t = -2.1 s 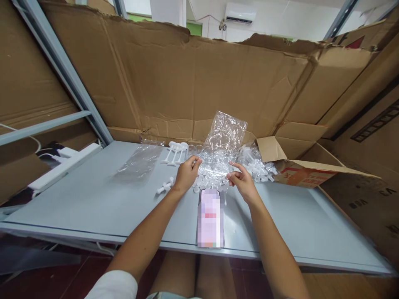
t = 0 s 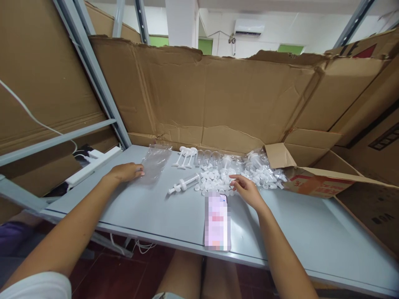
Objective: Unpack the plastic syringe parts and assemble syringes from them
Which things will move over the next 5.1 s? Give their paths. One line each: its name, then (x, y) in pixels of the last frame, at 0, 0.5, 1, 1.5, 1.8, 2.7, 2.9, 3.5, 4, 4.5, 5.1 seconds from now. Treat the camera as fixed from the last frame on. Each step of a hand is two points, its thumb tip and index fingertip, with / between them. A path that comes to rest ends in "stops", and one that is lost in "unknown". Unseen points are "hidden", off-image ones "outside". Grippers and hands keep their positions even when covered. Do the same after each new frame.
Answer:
clear syringe barrel: (190, 182) (190, 182) (208, 176) (233, 169) (250, 171) (238, 177) (235, 179) (234, 176) (234, 177) (221, 193) (212, 175)
white syringe plunger with cap: (176, 189) (176, 189) (200, 176) (233, 159) (277, 168) (256, 169) (251, 171) (252, 167) (251, 168) (222, 169) (201, 165)
left hand: (144, 173)/(142, 173) (176, 179)/(177, 171) (186, 174)/(192, 165) (218, 174)/(240, 174) (230, 185)/(229, 172) (226, 188)/(222, 190) (226, 191)/(221, 189) (224, 184)/(224, 190) (220, 181)/(225, 199) (220, 186)/(228, 179) (215, 177)/(211, 168)
right hand: (233, 182)/(229, 178) (233, 182)/(229, 178) (233, 181)/(231, 171) (235, 183)/(241, 170) (245, 176)/(248, 168) (234, 181)/(234, 176) (230, 181)/(230, 179) (234, 181)/(234, 176) (233, 182)/(232, 178) (226, 193)/(216, 192) (219, 191)/(222, 195)

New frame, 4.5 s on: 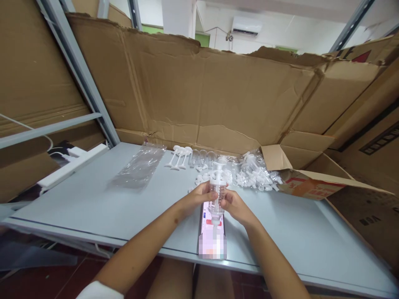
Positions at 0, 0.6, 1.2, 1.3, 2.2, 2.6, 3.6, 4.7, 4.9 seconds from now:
clear syringe barrel: (217, 198) (208, 178) (206, 177) (207, 178) (208, 178) (208, 178) (200, 174) (211, 185) (212, 186)
white syringe plunger with cap: (219, 172) (196, 167) (192, 166) (192, 166) (191, 166) (193, 166) (184, 162) (200, 167) (202, 170)
left hand: (217, 192)/(225, 182) (211, 181)/(207, 171) (207, 177)/(203, 169) (208, 177)/(204, 170) (207, 177)/(204, 169) (207, 178)/(204, 169) (201, 170)/(196, 165) (204, 175)/(209, 167) (206, 176)/(209, 168)
right hand: (223, 199)/(212, 196) (215, 195)/(218, 199) (215, 194)/(217, 194) (216, 194)/(215, 191) (220, 188)/(217, 195) (221, 185)/(215, 200) (221, 187)/(212, 180) (222, 188)/(213, 193) (214, 192)/(211, 190)

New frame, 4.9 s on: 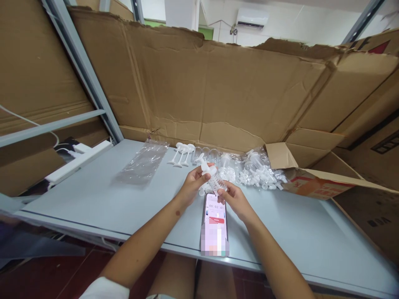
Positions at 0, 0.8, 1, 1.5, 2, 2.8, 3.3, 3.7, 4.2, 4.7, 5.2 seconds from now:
clear syringe barrel: (215, 184) (220, 180) (223, 178) (224, 176) (227, 176) (227, 177) (227, 177) (226, 176) (225, 179) (221, 165) (203, 150)
white syringe plunger with cap: (205, 168) (180, 154) (178, 163) (176, 172) (178, 170) (182, 156) (191, 151) stops
left hand: (209, 174)/(212, 166) (189, 159)/(181, 148) (185, 166)/(178, 156) (180, 186)/(178, 171) (177, 161)/(174, 155) (178, 160)/(181, 158) (182, 162)/(186, 163) (185, 166)/(189, 164) (212, 181)/(210, 174) (216, 170)/(214, 161) (206, 155)/(201, 150)
right hand: (218, 190)/(214, 187) (227, 183)/(222, 187) (228, 182)/(225, 187) (230, 182)/(225, 186) (230, 182)/(226, 183) (230, 182)/(227, 185) (228, 182)/(224, 183) (228, 182)/(225, 182) (230, 181)/(226, 178) (233, 179)/(227, 174) (240, 177)/(234, 176)

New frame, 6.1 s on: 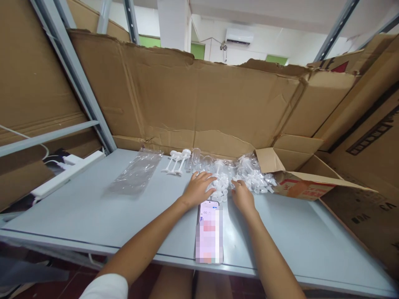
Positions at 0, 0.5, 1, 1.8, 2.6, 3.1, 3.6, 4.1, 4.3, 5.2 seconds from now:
clear plastic parts bag: (223, 168) (223, 168) (223, 168) (222, 168) (224, 166) (212, 149) (224, 161) (217, 165) stops
clear syringe with white plunger: hidden hidden hidden hidden (223, 172) (209, 154) (222, 167) (217, 175) stops
bunch of white plastic nozzles: hidden (220, 169) (220, 169) (219, 167) (212, 172) (200, 159) (227, 182) (231, 188) (233, 190) (239, 184)
left hand: (215, 188)/(218, 179) (221, 189)/(226, 187) (214, 184)/(217, 182) (209, 173)/(214, 164) (201, 171)/(204, 164) (195, 163)/(192, 158) (220, 195)/(225, 189) (201, 177)/(203, 171) (201, 175)/(202, 174) (186, 160)/(187, 157)
right hand: (236, 191)/(232, 181) (232, 180)/(228, 177) (231, 179)/(230, 171) (231, 180)/(233, 166) (237, 178)/(239, 175) (235, 179)/(226, 173) (229, 182)/(232, 172) (231, 183)/(230, 179) (234, 183)/(233, 180) (239, 180)/(238, 178)

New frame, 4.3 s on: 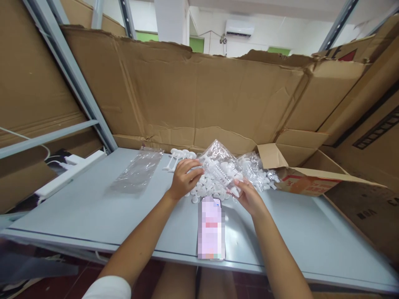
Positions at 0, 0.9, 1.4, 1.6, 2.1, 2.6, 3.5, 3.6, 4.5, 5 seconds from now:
clear plastic parts bag: (218, 162) (216, 165) (219, 166) (222, 166) (222, 174) (224, 160) (227, 156) (227, 156) (226, 160) (230, 156)
clear syringe with white plunger: (218, 174) (220, 175) (221, 174) (223, 175) (219, 181) (202, 160) (171, 188) (171, 188) stops
bunch of white plastic nozzles: (234, 187) (240, 181) (241, 180) (243, 179) (241, 181) (243, 174) (244, 175) (244, 175) (242, 174) (245, 171)
left hand: (201, 172)/(202, 172) (186, 158)/(187, 154) (189, 160)/(191, 164) (192, 165)/(196, 163) (201, 183)/(206, 178) (183, 162)/(184, 156) (148, 198)/(146, 195) unknown
right hand: (235, 180)/(234, 177) (240, 177)/(240, 175) (243, 173)/(241, 173) (247, 172)/(243, 174) (244, 173)/(238, 170) (253, 170)/(246, 170) (258, 171)/(253, 169) (258, 171)/(252, 169) (257, 170)/(251, 164) (256, 173)/(261, 164)

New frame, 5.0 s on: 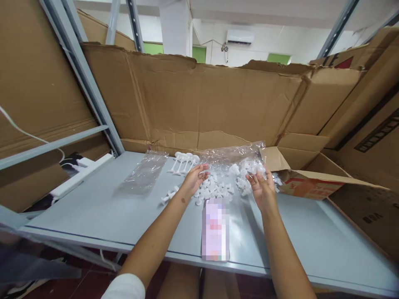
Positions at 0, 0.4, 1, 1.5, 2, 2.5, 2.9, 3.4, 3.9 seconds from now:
clear plastic parts bag: (233, 159) (234, 158) (241, 154) (243, 156) (242, 156) (259, 169) (271, 170) (284, 167) (281, 165)
bunch of white plastic nozzles: (247, 174) (247, 174) (238, 172) (226, 177) (220, 179) (216, 182) (214, 180) (209, 174) (215, 177)
left hand: (204, 167)/(206, 166) (209, 172)/(212, 171) (217, 180)/(217, 177) (216, 186)/(219, 174) (210, 175)/(216, 172) (212, 175)/(215, 175) (213, 171)/(213, 173) (215, 175)/(213, 169) (222, 181)/(222, 173)
right hand: (258, 175)/(263, 167) (260, 174)/(261, 166) (251, 176)/(258, 163) (241, 178)/(250, 166) (238, 180)/(242, 167) (235, 181)/(238, 167) (241, 179)/(244, 166) (253, 175)/(255, 164) (253, 174)/(255, 165)

